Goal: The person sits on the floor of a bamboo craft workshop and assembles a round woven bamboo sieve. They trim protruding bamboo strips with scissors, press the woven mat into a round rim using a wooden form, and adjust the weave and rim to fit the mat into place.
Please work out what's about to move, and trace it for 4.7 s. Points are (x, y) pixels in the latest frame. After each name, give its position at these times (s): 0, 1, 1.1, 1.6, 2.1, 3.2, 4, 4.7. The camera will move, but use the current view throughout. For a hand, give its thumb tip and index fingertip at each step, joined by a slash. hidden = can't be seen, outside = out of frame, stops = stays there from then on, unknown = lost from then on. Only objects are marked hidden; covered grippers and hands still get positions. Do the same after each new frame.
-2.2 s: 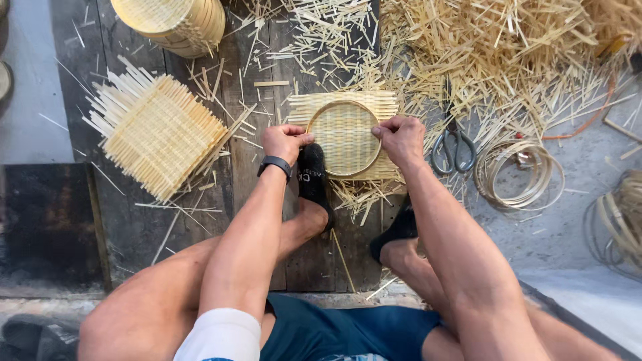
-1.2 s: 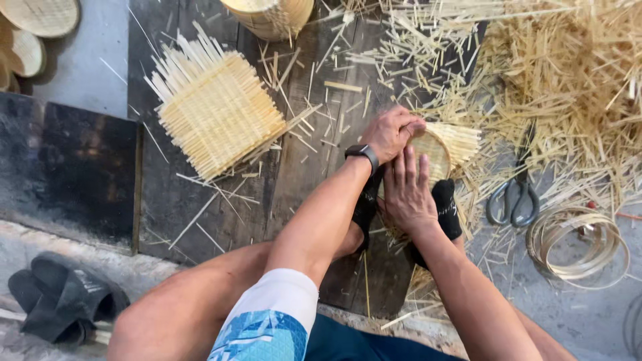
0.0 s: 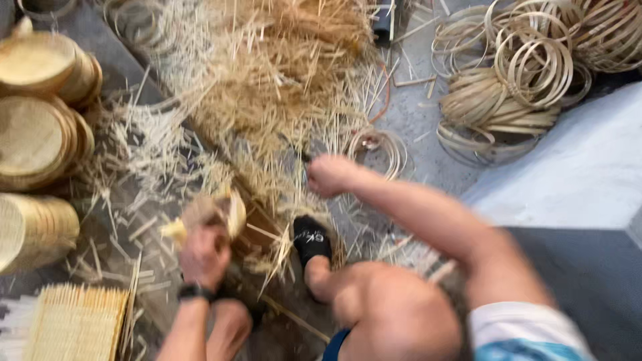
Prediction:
large metal scissors: (313, 165) (320, 184) (316, 189) (305, 201) (308, 191) stops
round dark wooden form with block handle: (206, 214) (232, 230) (234, 235) (267, 223) (271, 224) (269, 227) (268, 230) (261, 231)
woven bamboo mat: (214, 219) (229, 231) (232, 237) (268, 225) (271, 225) (268, 229) (266, 232) (259, 230)
left hand: (227, 248)/(221, 234) (247, 238)/(231, 212) (251, 243)/(224, 217) (283, 238)/(256, 208) (286, 238)/(258, 209) (293, 237)/(255, 208) (291, 242)/(252, 213) (282, 251)/(250, 221)
right hand: (310, 184)/(318, 180) (326, 205)/(331, 190) (323, 217)/(329, 202) (322, 209)/(334, 192) (327, 189)/(329, 179) (321, 192)/(327, 175) (322, 198)/(328, 176) (321, 189)/(328, 179)

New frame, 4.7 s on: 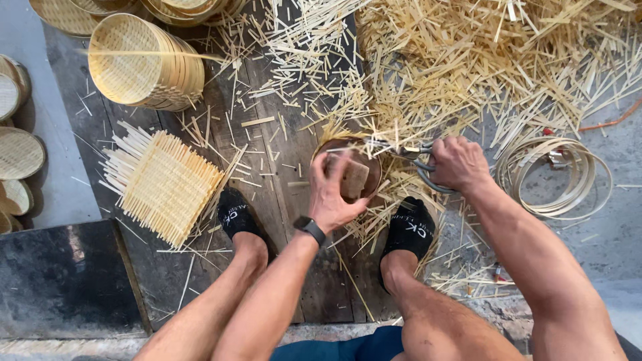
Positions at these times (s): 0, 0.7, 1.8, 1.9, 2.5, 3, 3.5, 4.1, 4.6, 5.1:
large metal scissors: (413, 156) (399, 152) (452, 132) (458, 135) stops
round dark wooden form with block handle: (348, 171) (351, 169) (350, 175) (349, 177) (360, 181) (360, 179) (362, 170) (381, 181) (421, 184) (406, 209)
woven bamboo mat: (347, 169) hidden hidden hidden hidden hidden hidden (373, 162) (331, 170) (338, 168)
bamboo rim hoop: hidden hidden (350, 177) (349, 178) (359, 181) (360, 178) (363, 171) (373, 162) (331, 170) (338, 168)
long thin bamboo strip: hidden (163, 67) (163, 67) (163, 67) (163, 67) (163, 67) (163, 67) (163, 67) (163, 67) (190, 71)
left hand: (357, 200)/(343, 156) (359, 193)/(343, 146) (336, 162)/(326, 142) (326, 149)/(319, 144) (347, 144)/(343, 144) (332, 179)/(328, 174) (344, 193)/(348, 191) (357, 173)/(354, 156) (312, 156)/(298, 148) (221, 97)/(221, 91)
right hand: (427, 158)/(440, 150) (419, 158)/(433, 147) (441, 156)/(474, 150) (446, 163)/(479, 144) (383, 168)/(388, 166) (388, 183)/(385, 185) (386, 188)/(382, 191) (390, 176)/(385, 171) (457, 180)/(429, 173) (436, 203)/(417, 192)

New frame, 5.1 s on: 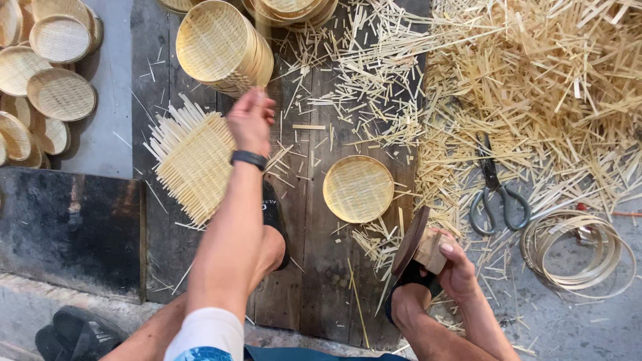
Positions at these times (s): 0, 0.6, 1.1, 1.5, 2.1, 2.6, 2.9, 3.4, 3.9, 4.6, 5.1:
round dark wooden form with block handle: (419, 245) (423, 244) (431, 244) (434, 245) (393, 196) (379, 193) (379, 193) (379, 193) hidden hidden hidden
woven bamboo mat: (358, 189) (362, 181) (215, 34) (220, 39) (209, 42) stops
bamboo rim hoop: (358, 189) (362, 181) (215, 34) (220, 39) (209, 42) stops
woven bamboo mat: (201, 165) (201, 165) (201, 165) (201, 165) (201, 165) (214, 160) (214, 159) (260, 160) (373, 200) (363, 199) (363, 199)
bamboo rim hoop: hidden hidden hidden hidden hidden hidden hidden hidden hidden (570, 250) (586, 263)
left hand: (269, 95)/(269, 89) (365, 217)/(372, 203) (247, 70)/(247, 72) (252, 78)/(250, 80) (373, 179)/(373, 172) (250, 179)/(235, 161) (247, 185)/(231, 169) (262, 168)/(257, 171) (345, 206)/(327, 181) (286, 177)/(275, 161) (275, 154)/(265, 141)
right hand: (447, 246)/(430, 231) (455, 245)/(433, 230) (468, 246)/(441, 231) (471, 248)/(444, 231) (444, 195)/(419, 183) (429, 215)/(420, 216) (428, 212)/(419, 214) (441, 204)/(424, 204) (406, 199)/(410, 188) (477, 215)/(497, 211) (546, 277)/(547, 275)

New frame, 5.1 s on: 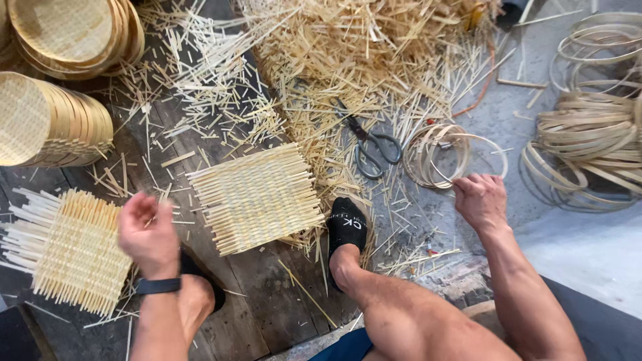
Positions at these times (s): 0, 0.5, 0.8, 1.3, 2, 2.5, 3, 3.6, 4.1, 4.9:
bamboo rim hoop: (468, 160) (463, 138) (487, 114) (536, 63) outside outside outside hidden hidden hidden
bamboo rim hoop: hidden hidden (424, 161) (424, 161) (448, 159) (318, 172) (319, 218) (316, 216) (289, 185) (287, 188)
left hand: (175, 200)/(158, 193) (301, 196)/(297, 182) (272, 194)/(269, 184) (271, 205)/(269, 195) (289, 200)/(286, 190) (266, 142)/(283, 139) (255, 148)/(292, 156) (253, 141)/(277, 175) (238, 147)/(247, 167) (239, 155)/(253, 168)
right hand: (454, 186)/(454, 184) (452, 160)/(451, 155) outside (402, 192)/(408, 181) (423, 171)/(421, 170) (338, 172)/(330, 142) (301, 172)/(287, 176) (280, 174)/(278, 161) (320, 120)/(314, 145) (319, 131)/(322, 155)

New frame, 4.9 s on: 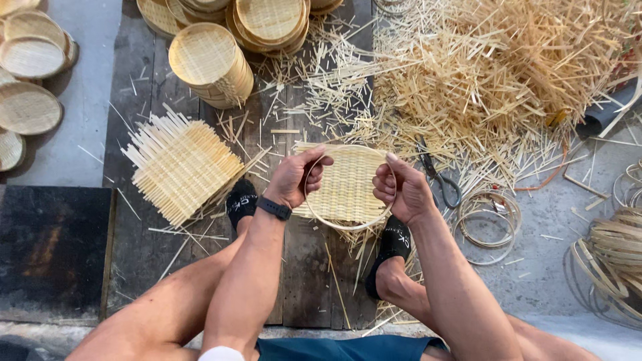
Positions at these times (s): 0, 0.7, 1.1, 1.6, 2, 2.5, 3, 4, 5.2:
large metal scissors: (434, 173) (434, 173) (434, 173) (434, 173) (434, 173) (434, 173) (434, 173) hidden (412, 223)
woven bamboo mat: (343, 183) (343, 183) (343, 183) (343, 183) (343, 183) (343, 183) (349, 171) (339, 186) (355, 176)
bamboo rim hoop: (350, 188) (342, 181) (340, 193) (341, 188) (345, 188) (343, 195) (349, 201) (333, 197) hidden
left hand: (320, 148)/(326, 163) (305, 157)/(308, 164) (311, 183)/(306, 180) (314, 182)/(308, 177) (316, 181)/(312, 178) (315, 187)/(310, 183) (341, 171)/(344, 166) (342, 175)/(336, 159) (347, 224)/(348, 190)
right hand: (393, 155)/(386, 176) (379, 171)/(380, 167) (370, 185)/(375, 178) (370, 182)/(375, 177) (373, 181)/(378, 176) (373, 186)/(377, 183) (328, 226)/(329, 194) (386, 167)/(389, 157) (401, 230)/(409, 229)

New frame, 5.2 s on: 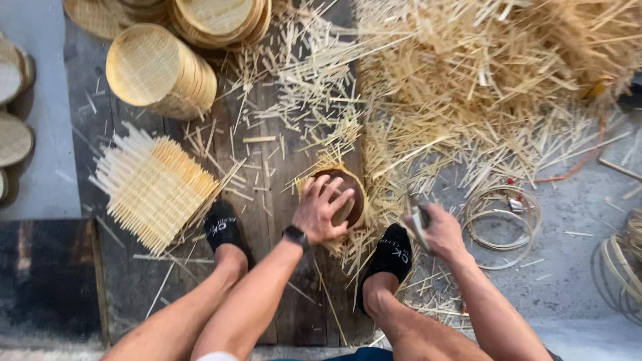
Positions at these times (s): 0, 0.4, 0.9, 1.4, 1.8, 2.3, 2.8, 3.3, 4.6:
large metal scissors: (417, 219) (386, 192) (390, 191) (396, 186) (391, 190) (382, 189) (380, 187) (376, 186) (375, 185)
left hand: (347, 221)/(346, 186) (341, 218)/(323, 176) (333, 226)/(335, 180) (350, 219)/(322, 179) (346, 220)/(334, 182) (335, 225)/(350, 193) (349, 222)/(327, 179) (334, 225)/(334, 177) (323, 227)/(344, 191)
right hand: (407, 220)/(417, 217) (398, 201)/(405, 191) (401, 197)/(409, 189) (403, 199)/(420, 185) (403, 198)/(414, 187) (394, 202)/(411, 183) (394, 201)/(408, 184) (391, 198)/(406, 182) (394, 193)/(406, 183)

